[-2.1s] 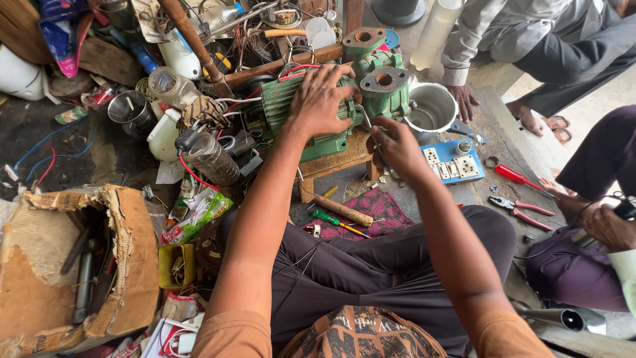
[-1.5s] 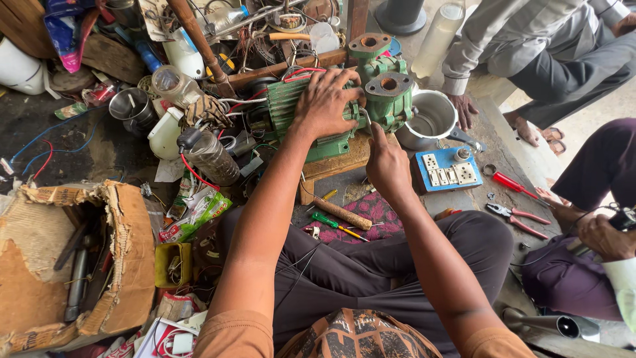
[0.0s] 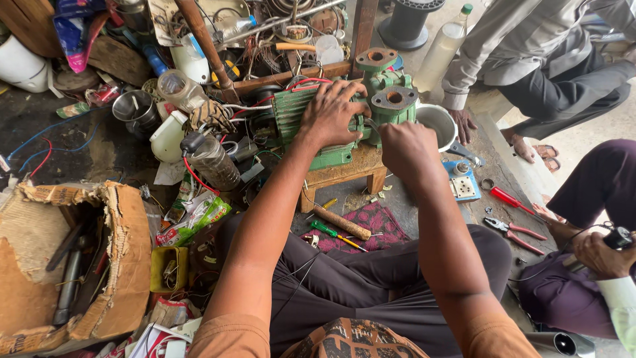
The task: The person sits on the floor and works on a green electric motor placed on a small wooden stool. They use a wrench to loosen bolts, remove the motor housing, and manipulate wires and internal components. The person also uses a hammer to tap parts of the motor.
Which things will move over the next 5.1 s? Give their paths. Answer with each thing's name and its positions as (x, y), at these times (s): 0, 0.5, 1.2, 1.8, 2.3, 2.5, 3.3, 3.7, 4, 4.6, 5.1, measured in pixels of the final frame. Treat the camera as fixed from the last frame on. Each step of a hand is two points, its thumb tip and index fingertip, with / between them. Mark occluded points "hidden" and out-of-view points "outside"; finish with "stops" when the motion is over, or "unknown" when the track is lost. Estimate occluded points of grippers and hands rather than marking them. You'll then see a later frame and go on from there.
silver ring wrench: (383, 133) (376, 134) (365, 211) (371, 217) (393, 143) (390, 141) (380, 145) (376, 147) (371, 194) (376, 240) (376, 242)
left hand: (355, 136)/(363, 121) (355, 141)/(359, 124) (363, 126)/(360, 122) (367, 130)/(365, 110) (355, 142)/(363, 112) (354, 143)/(365, 112) (353, 144)/(366, 118) (353, 144)/(365, 117) (366, 128)/(361, 118) (366, 123)/(361, 120) (348, 99)/(338, 86)
right hand: (394, 143)/(390, 143) (392, 144)/(386, 140) (370, 215)/(370, 210) (368, 221)/(368, 215) (391, 151)/(390, 141) (389, 148)/(386, 139) (393, 141)/(389, 132) (372, 161)/(379, 149) (368, 202)/(371, 199) (364, 233)/(367, 228) (370, 127)/(368, 110)

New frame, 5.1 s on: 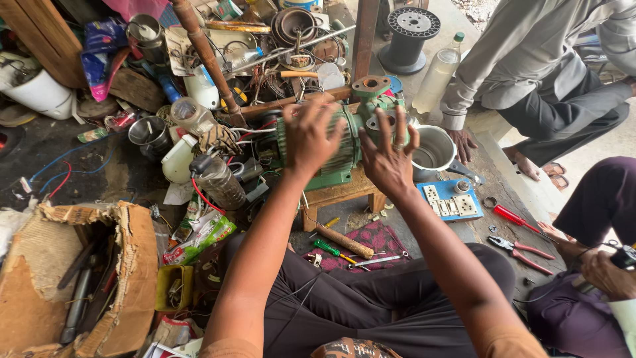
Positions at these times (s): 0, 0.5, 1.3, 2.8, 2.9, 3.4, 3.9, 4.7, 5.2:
silver ring wrench: (380, 260) (380, 260) (380, 260) (384, 171) (386, 162) (380, 174) (381, 176) (356, 214) (376, 256)
left hand: (342, 121)/(333, 109) (321, 112)/(309, 103) (318, 109)/(308, 108) (321, 111)/(313, 111) (320, 110)/(314, 111) (318, 110)/(312, 111) (319, 110)/(312, 111) (359, 140)/(355, 133) (357, 134)/(355, 136)
right hand: (365, 147)/(362, 131) (359, 143)/(363, 141) (354, 228)/(355, 229) (379, 165)/(381, 160) (380, 154)/(381, 149) (375, 147)/(364, 155) (372, 149)/(361, 159) (356, 215)/(356, 217) (354, 207)/(359, 204)

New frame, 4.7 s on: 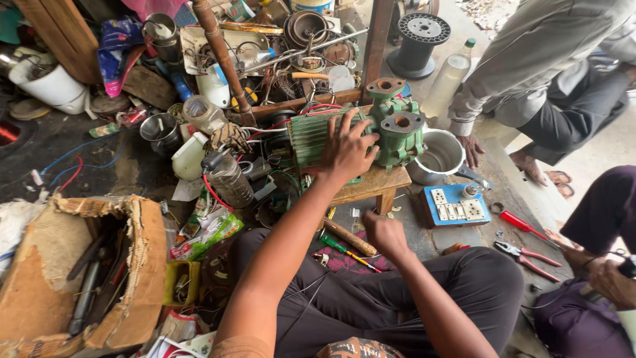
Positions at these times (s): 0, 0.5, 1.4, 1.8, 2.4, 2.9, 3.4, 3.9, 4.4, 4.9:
silver ring wrench: (370, 221) (389, 264) stops
left hand: (376, 147)/(373, 140) (374, 141)/(372, 143) (339, 114)/(333, 119) (338, 118)/(332, 122) stops
right hand: (369, 222)/(369, 223) (367, 214)/(373, 211) (374, 154)/(373, 144) stops

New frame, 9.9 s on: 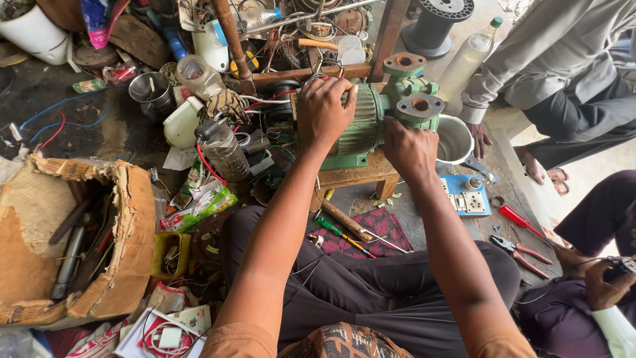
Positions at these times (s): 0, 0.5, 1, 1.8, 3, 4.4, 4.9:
right hand: (389, 130)/(386, 120) (389, 134)/(384, 118) (387, 132)/(386, 120) (391, 126)/(391, 126) (391, 127)/(392, 113) (391, 226)/(389, 228) (381, 227)/(379, 222)

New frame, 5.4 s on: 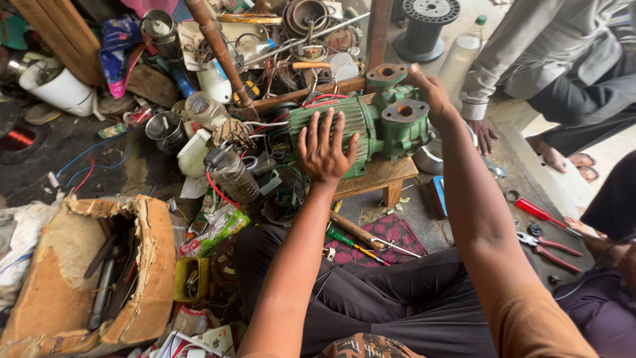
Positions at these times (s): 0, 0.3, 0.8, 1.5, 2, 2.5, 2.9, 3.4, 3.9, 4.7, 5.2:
green electric pump motor: (360, 127) (357, 125) (348, 124) (352, 130) (344, 122) (343, 129) (339, 121) (342, 132) stops
silver ring wrench: (399, 248) (399, 248) (399, 248) (399, 248) (399, 248) (399, 248) (399, 248) (381, 224) (354, 196) stops
left hand: (354, 129)/(339, 110) (352, 129)/(341, 110) (322, 99)/(311, 57) (356, 153)/(312, 147) (314, 141)/(300, 127) (267, 112)/(283, 115) (276, 137)/(274, 112) (326, 135)/(324, 133) (323, 136)/(322, 134) (340, 207)/(328, 189) (356, 184)/(340, 165)
right hand: (422, 63)/(405, 76) (416, 68)/(402, 81) (366, 152)/(401, 136) (371, 30)/(357, 50) (345, 61)/(361, 53) (388, 98)/(415, 90) (394, 192)/(405, 181) (379, 226)/(375, 214) (354, 190)/(360, 193) (350, 197)/(358, 203) (355, 207)/(355, 207)

